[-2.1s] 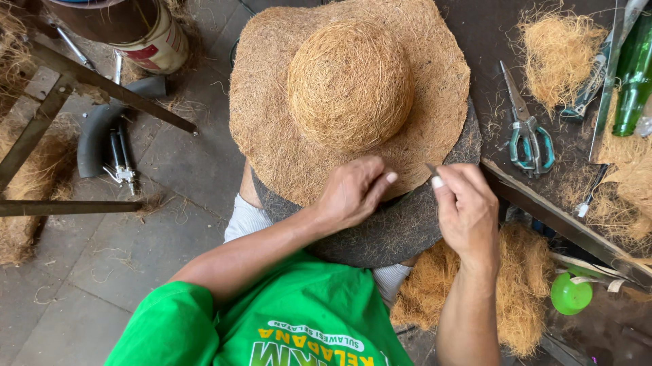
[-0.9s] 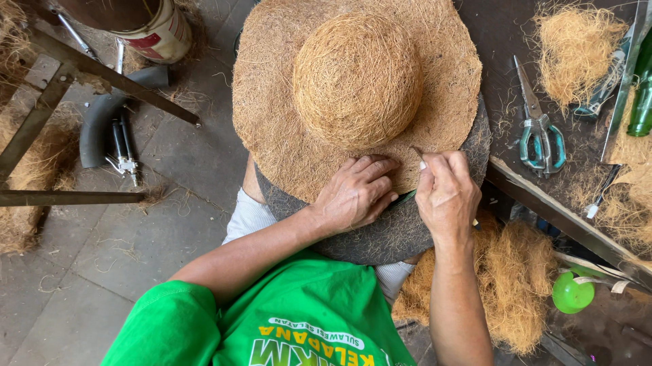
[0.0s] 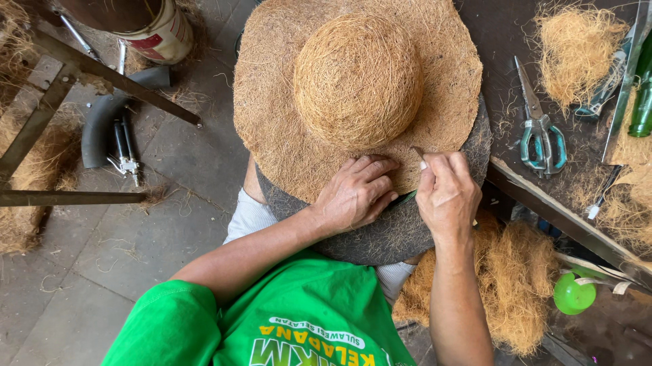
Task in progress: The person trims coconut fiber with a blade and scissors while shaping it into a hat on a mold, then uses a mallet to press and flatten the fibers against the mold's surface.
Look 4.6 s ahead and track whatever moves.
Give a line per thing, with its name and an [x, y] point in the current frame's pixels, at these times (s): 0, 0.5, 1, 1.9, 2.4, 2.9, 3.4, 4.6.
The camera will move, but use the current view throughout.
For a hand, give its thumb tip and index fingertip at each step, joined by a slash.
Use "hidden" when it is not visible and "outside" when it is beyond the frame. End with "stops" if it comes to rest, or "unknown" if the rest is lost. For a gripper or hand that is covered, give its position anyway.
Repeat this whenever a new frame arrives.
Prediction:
small cream-handled snips: [424, 161] [419, 162] [427, 158] [416, 156] [503, 154] [497, 153] [469, 83] [450, 70]
left hand: [397, 193]/[388, 191] [394, 190]/[389, 188] [394, 189]/[388, 188] [393, 191]/[388, 188] [400, 193]/[387, 191] [394, 197]/[384, 197] [407, 200]/[415, 193] [395, 211]/[397, 197]
right hand: [434, 162]/[425, 159] [428, 164]/[419, 160] [435, 163]/[425, 158] [422, 148]/[416, 145] [492, 145]/[489, 145] [472, 143]/[474, 136] [474, 86]/[467, 73] [458, 77]/[451, 57]

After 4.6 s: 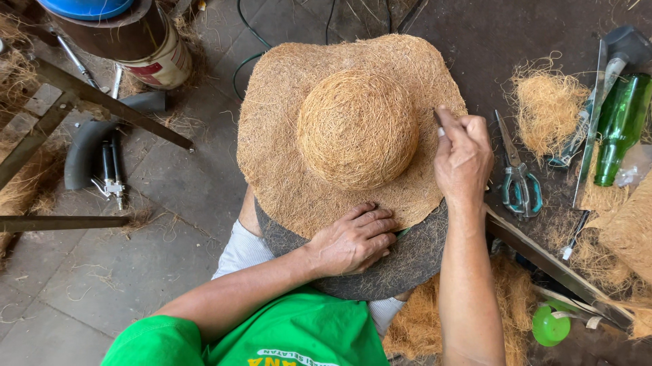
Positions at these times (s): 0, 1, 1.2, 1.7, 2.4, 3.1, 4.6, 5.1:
coconut fiber hat: [356, 135] [356, 135] [355, 134] [356, 134] [355, 135] [355, 135] [415, 136] [474, 83]
small cream-handled snips: [442, 124] [446, 124] [439, 122] [438, 123] [467, 118] hidden [479, 236] [484, 228]
left hand: [391, 253]/[393, 239] [392, 252]/[390, 241] [391, 252]/[390, 239] [391, 251]/[389, 240] [392, 250]/[391, 240] [391, 250]/[389, 240] [379, 174]/[357, 47] [422, 122]/outside
right hand: [449, 131]/[443, 112] [456, 124]/[446, 115] [448, 126]/[440, 117] [447, 126]/[440, 116] [466, 124]/[467, 103] [471, 106]/[472, 83] [496, 198]/[486, 210] [485, 182]/[505, 198]

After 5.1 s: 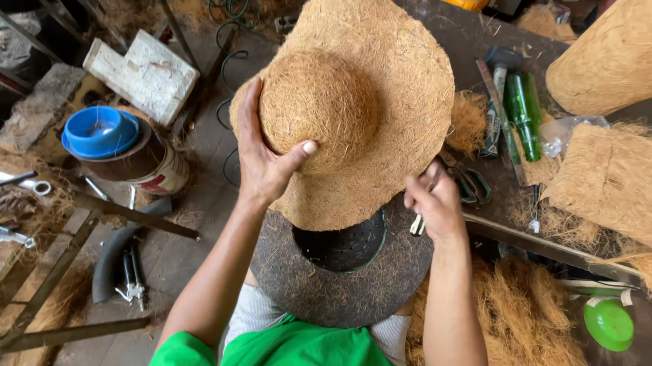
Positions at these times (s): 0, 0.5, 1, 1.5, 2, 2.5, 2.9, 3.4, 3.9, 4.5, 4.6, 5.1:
coconut fiber hat: [336, 114] [347, 151] [347, 153] [353, 152] [347, 155] [344, 155] [336, 156] [336, 157] [328, 153] [354, 150] [353, 150] [390, 112]
small cream-handled snips: [422, 216] [441, 202] [438, 199] [457, 191] [519, 175] [508, 159] [498, 167] [525, 182] [556, 200] [500, 228] [500, 229] [545, 238]
loose clump of coconut fiber: [467, 120] [467, 120] [467, 120] [467, 120] [467, 120] [467, 120] [464, 113] [555, 106] [562, 112] [559, 119] stops
teal-handled scissors: [464, 177] [464, 177] [464, 177] [464, 177] [464, 177] [464, 177] [464, 177] [464, 177] [464, 177] [457, 177] [456, 173] [500, 181]
left hand: [311, 145]/[255, 83] [338, 144]/[297, 106] [271, 153]/[248, 129] [283, 151]/[267, 129] [285, 153]/[266, 132] [280, 153]/[263, 133] [281, 153]/[263, 133] [289, 151]/[271, 131] [295, 152]/[276, 127] [402, 154]/[373, 93] [404, 153]/[377, 92] [428, 119]/[423, 59]
right hand: [407, 179]/[427, 187] [420, 183]/[428, 184] [418, 185]/[432, 177] [445, 164]/[450, 163] [568, 128]/[531, 133] [463, 146]/[478, 138] [462, 141]/[459, 135] [551, 126]/[553, 123] [548, 138]/[583, 114] [455, 188]/[468, 174] [459, 191]/[472, 180] [504, 197]/[518, 186]

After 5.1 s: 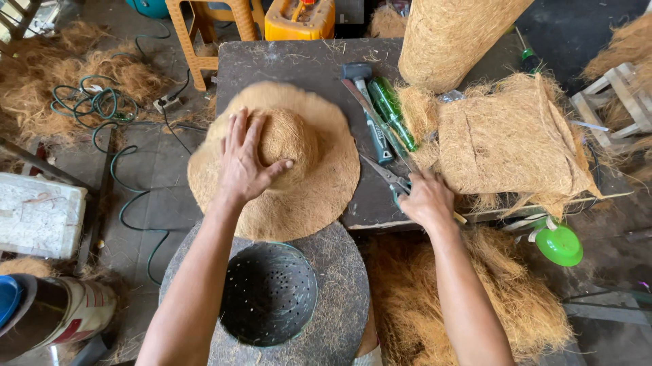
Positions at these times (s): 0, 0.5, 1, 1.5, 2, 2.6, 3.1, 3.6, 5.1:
dark round hat mold: [266, 295] [266, 295] [265, 290] [268, 288] [262, 302] [236, 325] [86, 357] [28, 270] outside
small cream-handled snips: [455, 216] [441, 161] [435, 158] [430, 154] stops
left hand: [294, 164]/[264, 113] [374, 265]/[376, 232] [373, 268]/[370, 239] [188, 262]/[158, 248] [169, 282]/[165, 269] [134, 300]/[134, 281] outside outside outside
right hand: [401, 199]/[410, 181] [445, 124]/[437, 113] [400, 133]/[397, 120] [375, 187]/[381, 180] [342, 251]/[343, 235] [335, 249]/[339, 239] [308, 228]/[305, 206] [310, 230]/[306, 207] unknown

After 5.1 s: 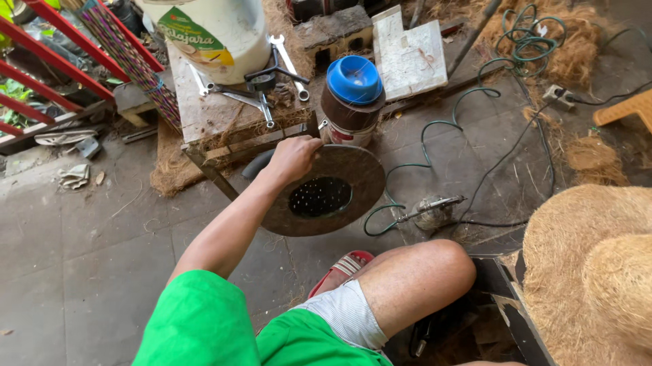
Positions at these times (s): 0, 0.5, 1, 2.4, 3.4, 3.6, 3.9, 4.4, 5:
coconut fiber hat: [619, 283] [619, 283] [619, 283] [634, 283] [645, 285] outside outside outside outside
dark round hat mold: [320, 194] [296, 192] [279, 179] [357, 215] stops
left hand: [318, 155]/[321, 148] [288, 162]/[283, 156] [259, 156]/[254, 136] outside/[621, 359] outside/[633, 363] outside/[638, 361] outside outside [592, 317]/[609, 291]

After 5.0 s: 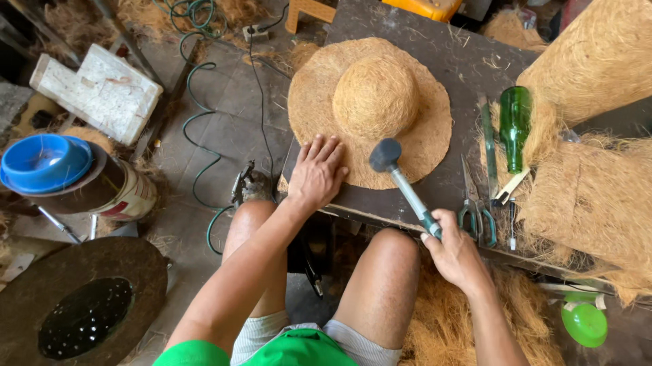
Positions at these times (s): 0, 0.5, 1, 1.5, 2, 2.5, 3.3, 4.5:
coconut fiber hat: [371, 109] [379, 118] [381, 115] [379, 117] [381, 117] [370, 124] [368, 123] [361, 126]
rubber mallet: [405, 187] [405, 193] [392, 194] [385, 202] [398, 216] [416, 217] [388, 208] [379, 221]
left hand: [349, 173]/[343, 148] [345, 167]/[347, 144] [337, 161]/[343, 145] [340, 159]/[338, 145] [352, 172]/[344, 142] [319, 174]/[329, 145] [341, 167]/[328, 136] [352, 176]/[329, 143]
right hand: [423, 239]/[435, 218] [415, 246]/[425, 206] [401, 251]/[404, 217] [405, 255]/[407, 219] [414, 269]/[415, 229] [426, 266]/[434, 229] [405, 258]/[405, 223] [398, 265]/[398, 232]

